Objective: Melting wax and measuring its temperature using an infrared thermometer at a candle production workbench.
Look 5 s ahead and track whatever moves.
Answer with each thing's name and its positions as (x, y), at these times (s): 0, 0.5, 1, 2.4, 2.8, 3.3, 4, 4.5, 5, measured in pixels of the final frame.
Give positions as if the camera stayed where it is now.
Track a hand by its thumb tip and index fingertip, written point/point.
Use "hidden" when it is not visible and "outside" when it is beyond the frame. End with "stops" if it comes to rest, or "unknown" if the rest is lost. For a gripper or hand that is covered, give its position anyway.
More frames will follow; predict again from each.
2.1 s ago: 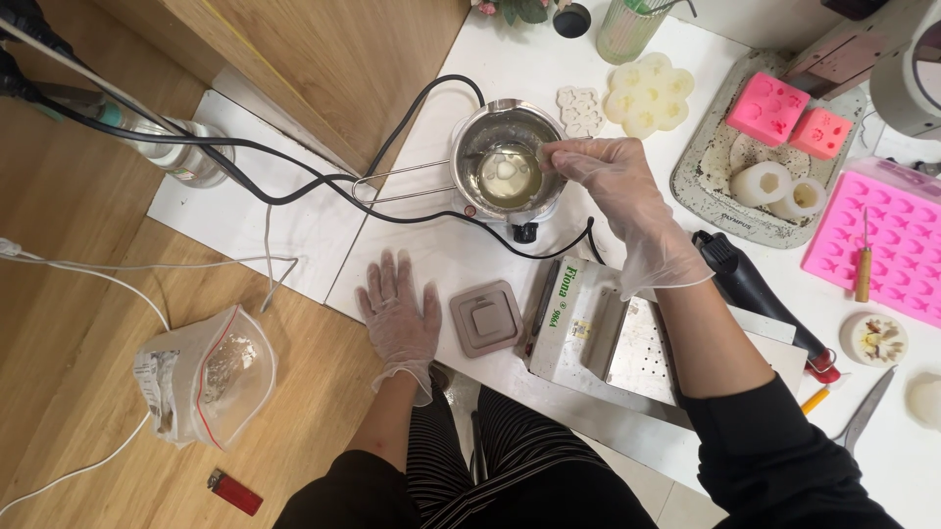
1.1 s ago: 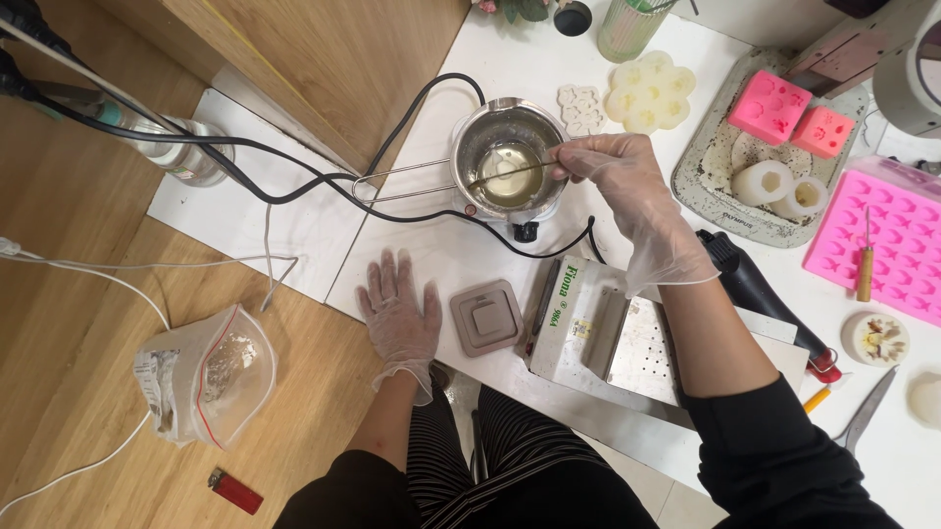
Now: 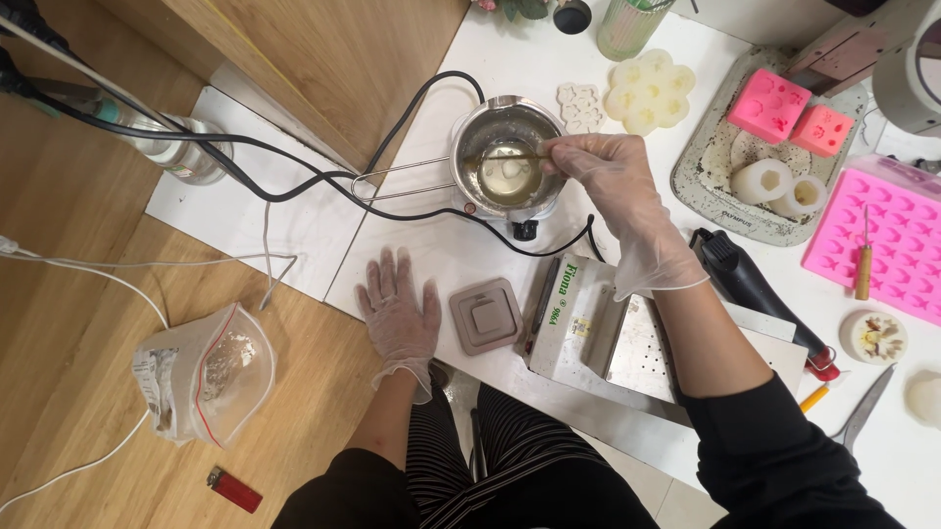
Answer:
thin gold metal stirring spoon: (529, 157) (558, 158) (526, 156) (516, 163) (537, 162) (519, 168) (545, 164) (520, 163) (519, 170)
right hand: (557, 149)/(547, 148) (584, 133)/(577, 136) (562, 143)/(550, 145) (551, 152)/(541, 151) (562, 146)/(554, 146) (542, 160)/(534, 157) (568, 143)/(559, 147) (553, 151)/(543, 154) (546, 158)/(536, 160)

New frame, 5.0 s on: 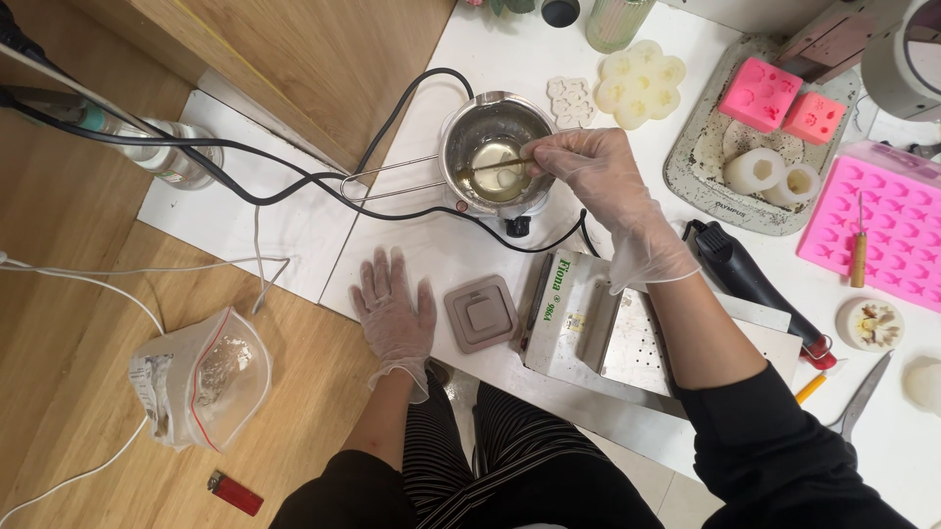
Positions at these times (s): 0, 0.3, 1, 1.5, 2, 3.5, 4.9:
thin gold metal stirring spoon: (510, 163) (532, 145) (530, 162) (511, 163) (516, 165) (555, 136) (528, 160)
right hand: (537, 151)/(528, 153) (547, 144)/(537, 140) (559, 142)/(552, 148) (540, 148)/(530, 152) (544, 146)/(534, 149) (563, 130)/(564, 127) (544, 158)/(539, 159)

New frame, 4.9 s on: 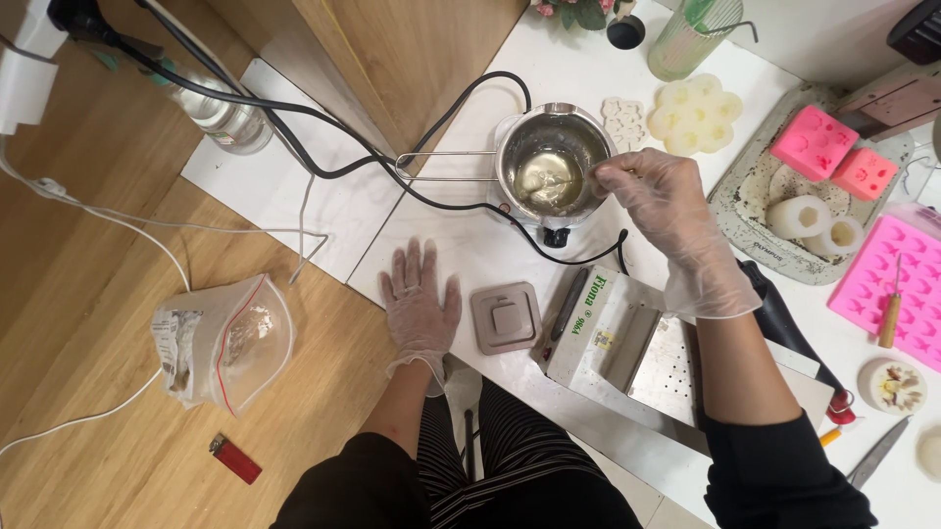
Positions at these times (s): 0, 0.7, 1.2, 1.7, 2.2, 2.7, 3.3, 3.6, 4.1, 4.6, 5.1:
thin gold metal stirring spoon: (585, 175) (594, 163) (601, 159) (603, 167) (591, 169) (593, 176) (596, 170) (596, 169) (601, 166) (585, 174) (589, 173)
right hand: (602, 175)/(596, 176) (610, 162)/(608, 158) (618, 157)/(618, 157) (618, 160)/(617, 161) (602, 173)/(605, 168) (603, 176)/(609, 173) (611, 169)/(613, 166) (608, 170)/(612, 166) (607, 168)/(608, 167) (598, 176)/(601, 170) (599, 174)/(606, 169)

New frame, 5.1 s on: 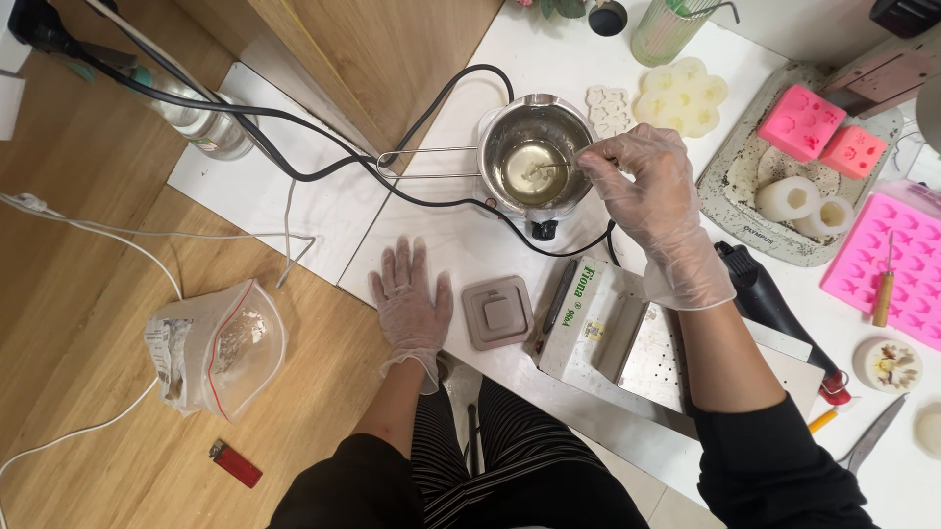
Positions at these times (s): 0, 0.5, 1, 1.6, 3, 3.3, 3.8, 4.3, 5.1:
thin gold metal stirring spoon: (570, 163) (578, 159) (568, 167) (587, 154) (567, 170) (567, 173) (584, 157) (578, 163) (571, 172)
right hand: (580, 163)/(587, 158) (583, 161)/(586, 158) (578, 167)/(583, 162) (592, 153)/(593, 149) (582, 175)/(580, 160) (588, 168)/(581, 157) (603, 159)/(594, 153) (584, 169)/(577, 161) (596, 168)/(589, 159)

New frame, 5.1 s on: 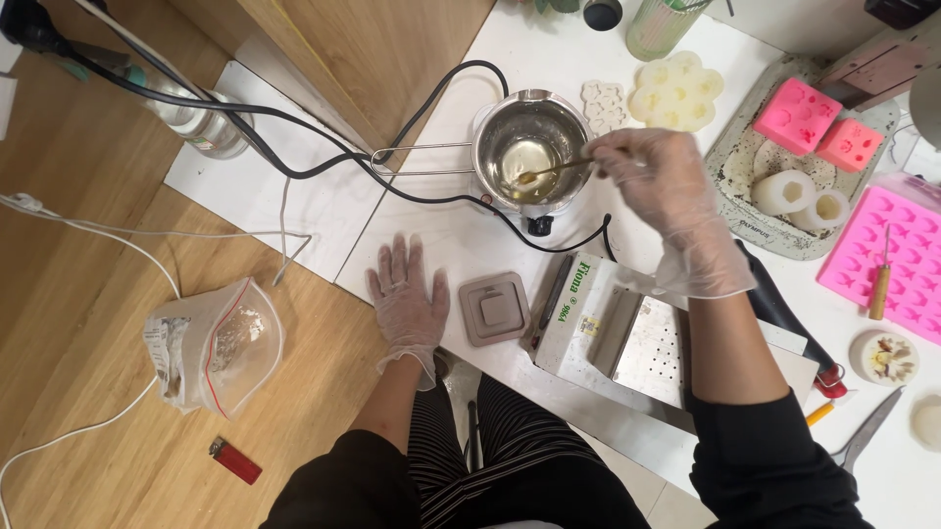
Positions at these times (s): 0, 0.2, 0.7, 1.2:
thin gold metal stirring spoon: (570, 163) (577, 149) (565, 168) (601, 135)
right hand: (595, 158)/(588, 149) (595, 152)/(587, 144) (593, 160)/(587, 154) (618, 134)/(611, 127)

